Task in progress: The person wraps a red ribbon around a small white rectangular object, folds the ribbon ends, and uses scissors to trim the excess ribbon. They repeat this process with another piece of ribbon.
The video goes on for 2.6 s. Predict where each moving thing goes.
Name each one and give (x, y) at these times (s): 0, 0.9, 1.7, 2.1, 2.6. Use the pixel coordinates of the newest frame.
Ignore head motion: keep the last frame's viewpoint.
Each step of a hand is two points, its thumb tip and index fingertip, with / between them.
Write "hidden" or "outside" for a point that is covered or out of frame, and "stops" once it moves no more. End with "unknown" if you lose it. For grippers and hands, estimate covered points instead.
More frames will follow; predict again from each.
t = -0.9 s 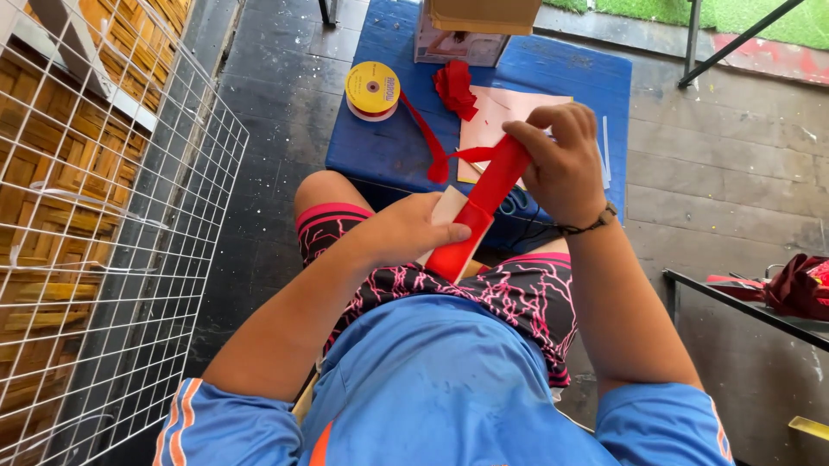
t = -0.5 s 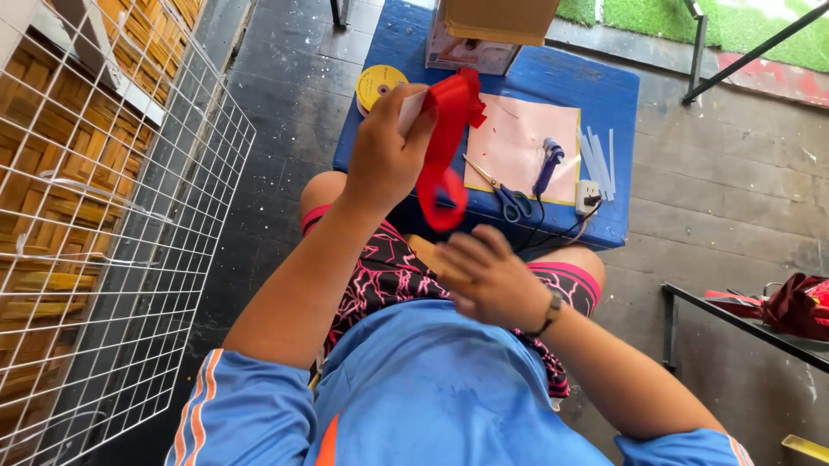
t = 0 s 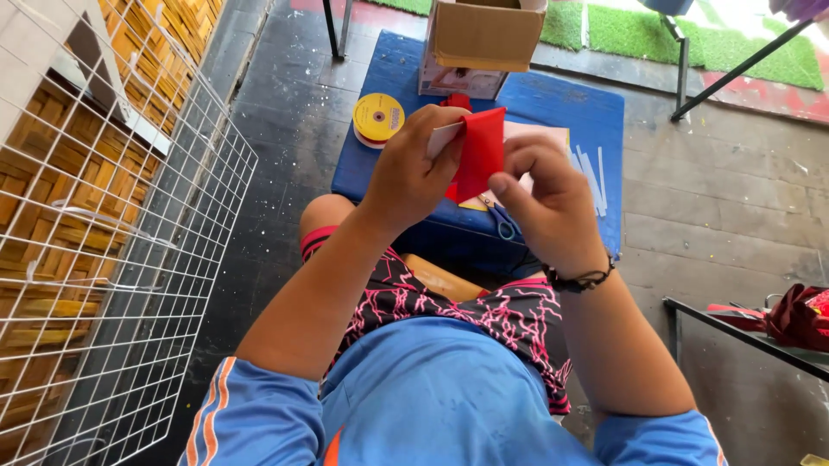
small white rectangular card: (456, 145) (460, 138) (429, 120) (458, 205) (430, 232)
long red ribbon: (478, 155) (483, 165) (454, 166) (469, 209) (460, 200)
left hand: (463, 141)/(465, 114) (479, 133)/(476, 121) (434, 99)/(445, 95) (466, 185)/(464, 187) (442, 221)/(435, 215)
right hand: (495, 181)/(500, 179) (489, 184)/(484, 195) (450, 275)/(445, 259) (465, 195)/(469, 182) (481, 146)/(484, 126)

